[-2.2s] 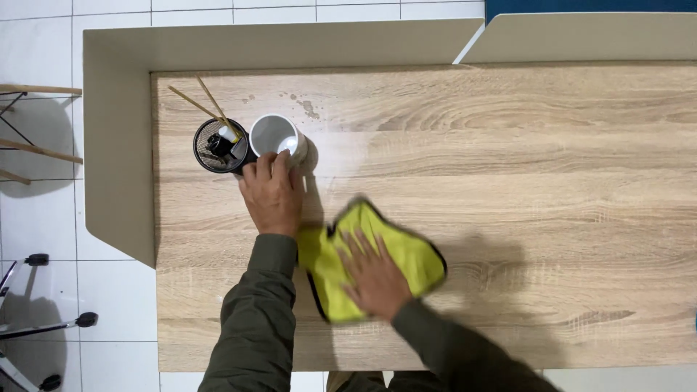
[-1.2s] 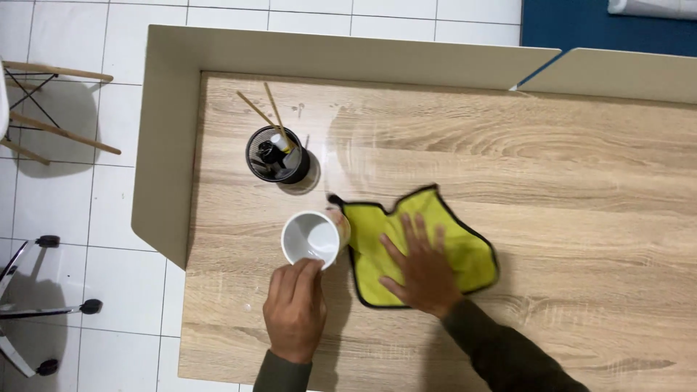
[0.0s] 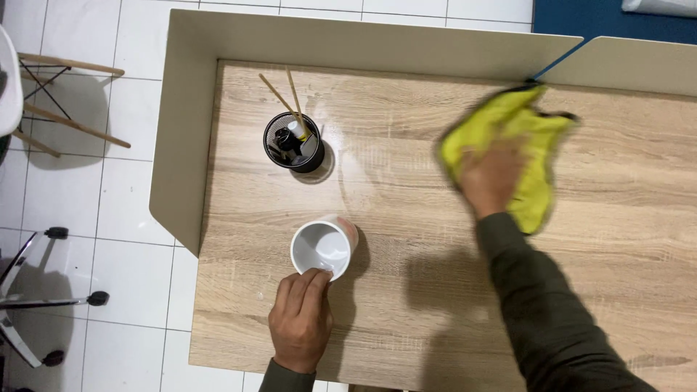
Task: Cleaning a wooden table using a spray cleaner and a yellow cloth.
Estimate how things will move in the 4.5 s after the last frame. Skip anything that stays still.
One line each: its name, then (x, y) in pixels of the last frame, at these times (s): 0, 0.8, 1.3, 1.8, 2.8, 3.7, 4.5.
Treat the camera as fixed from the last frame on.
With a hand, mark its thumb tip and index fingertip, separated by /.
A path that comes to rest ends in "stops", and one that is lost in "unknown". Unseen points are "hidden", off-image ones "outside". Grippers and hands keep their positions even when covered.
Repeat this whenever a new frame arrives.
yellow cloth with black trim: (505, 152) (384, 151) (385, 292) (400, 267) (353, 223) (378, 181) (357, 155)
white mug: (323, 247) (320, 233) (420, 168) (454, 159) (448, 172) stops
black mesh pen holder: (294, 143) (294, 143) (294, 143) (294, 143) (259, 155) (215, 263) (213, 286)
left hand: (325, 283)/(324, 273) (321, 269)/(320, 260) (404, 203)/(410, 190) (436, 188)/(442, 179) (292, 165)/(238, 126) (262, 276)/(190, 250) (264, 291)/(196, 265)
right hand: (465, 147)/(499, 124) (352, 167)/(366, 136) (349, 313)/(346, 288) (353, 284)/(362, 253) (322, 234)/(333, 206) (346, 184)/(367, 154) (324, 158)/(346, 129)

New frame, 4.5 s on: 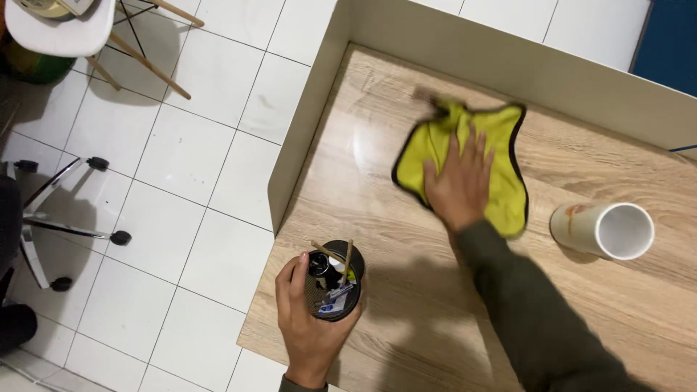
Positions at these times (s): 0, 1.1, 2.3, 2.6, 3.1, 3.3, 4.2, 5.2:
yellow cloth with black trim: (463, 166) (403, 177) (380, 105) (366, 270) (399, 163) (394, 265) (436, 276) (443, 281)
black mesh pen holder: (332, 282) (323, 300) (292, 301) (295, 303) (323, 268) (330, 257) (361, 66) (354, 41)
left hand: (361, 293)/(306, 253) (350, 310)/(291, 274) (324, 308)/(255, 279) (327, 313)/(256, 281) (348, 278)/(283, 238) (355, 268)/(291, 225) (388, 85)/(344, 31) (478, 157)/(471, 150)
right hand: (427, 160)/(455, 135) (369, 194)/(378, 157) (341, 113)/(356, 82) (334, 302)/(329, 273) (363, 177)/(374, 138) (358, 283)/(355, 256) (402, 286)/(409, 252) (398, 291)/(404, 256)

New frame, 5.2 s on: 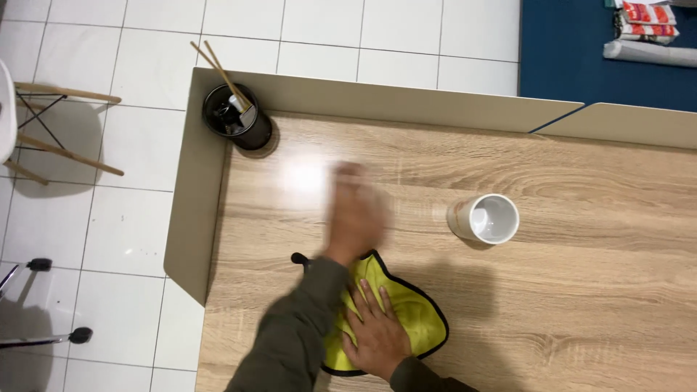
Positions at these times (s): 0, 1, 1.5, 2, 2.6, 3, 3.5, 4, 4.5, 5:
yellow cloth with black trim: (383, 314) (368, 317) (374, 319) (395, 238) (371, 332) (257, 283) (301, 255) (261, 341) (284, 205) outside
white mug: (485, 219) (287, 133) (287, 123) (295, 130) stops
left hand: (380, 197)/(372, 192) (296, 159)/(283, 152) (306, 147)/(276, 133) (267, 336)/(251, 326) outside outside outside outside outside outside
right hand: (342, 334)/(343, 298) (340, 334)/(339, 300) (342, 334)/(341, 300) (358, 254)/(373, 211) (346, 344)/(342, 303) (225, 310)/(227, 267) (276, 275)/(278, 233) (240, 368)/(263, 363) (248, 223)/(263, 189) outside

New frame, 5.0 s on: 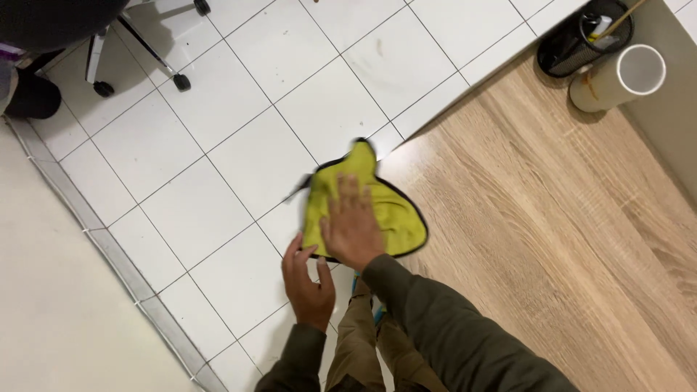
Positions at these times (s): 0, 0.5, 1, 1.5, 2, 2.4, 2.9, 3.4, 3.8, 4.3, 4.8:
yellow cloth with black trim: (359, 207) (446, 243) (364, 218) (498, 328) (479, 264) (452, 330) (555, 298) (467, 325) (517, 367) (458, 301) (561, 388)
left hand: (322, 259)/(316, 248) (319, 279)/(316, 266) (333, 275)/(335, 264) (346, 268)/(351, 257) (371, 277)/(379, 268) (375, 269)/(382, 260) (388, 270)/(399, 256) (450, 304)/(468, 298) (454, 305)/(474, 300) (460, 284)/(479, 280) (474, 244)/(487, 240)
right hand: (322, 216)/(333, 190) (411, 251)/(420, 217) (340, 241)/(336, 205) (465, 314)/(492, 306) (455, 250)/(487, 236) (430, 314)/(470, 313) (532, 278)/(569, 276) (439, 314)/(471, 307) (505, 345)/(532, 350) (437, 287)/(465, 269) (564, 364)/(590, 389)

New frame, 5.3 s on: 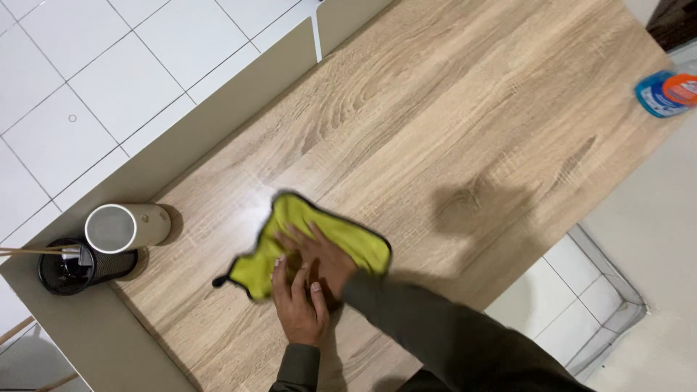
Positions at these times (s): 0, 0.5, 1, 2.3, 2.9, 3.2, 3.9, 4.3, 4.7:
yellow cloth with black trim: (310, 248) (388, 130) (338, 206) (392, 49) (312, 238) (371, 156) (399, 190) (506, 167) (454, 188)
left hand: (313, 282)/(306, 264) (325, 266)/(319, 248) (338, 255)/(329, 237) (333, 253)/(325, 238) (324, 273)/(314, 255) (326, 276)/(316, 261) (384, 245)/(378, 229) (416, 234)/(412, 218) (502, 179)/(503, 164)
right hand: (297, 279)/(276, 248) (362, 134)/(376, 103) (321, 231)/(301, 208) (364, 47)/(373, 14) (301, 261)/(284, 231) (346, 160)/(354, 132) (380, 199)/(382, 174) (481, 165)/(501, 143) (447, 199)/(451, 170)

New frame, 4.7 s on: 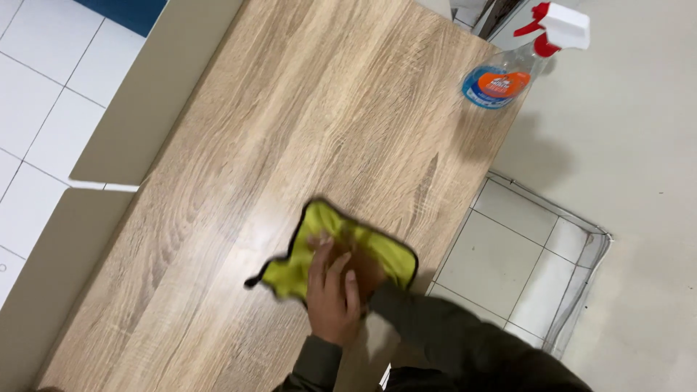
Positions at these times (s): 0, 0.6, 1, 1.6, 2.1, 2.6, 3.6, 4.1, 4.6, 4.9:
yellow cloth with black trim: (340, 256) (408, 225) (379, 183) (333, 243) (382, 186) (269, 207) (230, 109) (347, 162) (284, 104) (382, 116)
spray bottle of blue cleaner: (512, 76) (512, 76) (506, 50) (226, 294) (140, 347) (167, 344) (198, 324) (194, 307) (183, 308) (183, 308)
left hand: (348, 271)/(345, 253) (518, 101)/(485, 49) (536, 46)/(511, 18) (306, 289)/(280, 285) (162, 329)/(110, 339) (199, 329)/(141, 326) (232, 321)/(179, 320) (236, 310)/(189, 301) unknown
right hand: (335, 271)/(332, 237) (421, 196)/(436, 161) (431, 193)/(438, 163) (314, 269)/(290, 248) (356, 193)/(368, 156) (249, 231)/(235, 201) (205, 128)/(198, 103) (318, 171)/(330, 136) (262, 121)/(263, 84) (352, 122)/(372, 87)

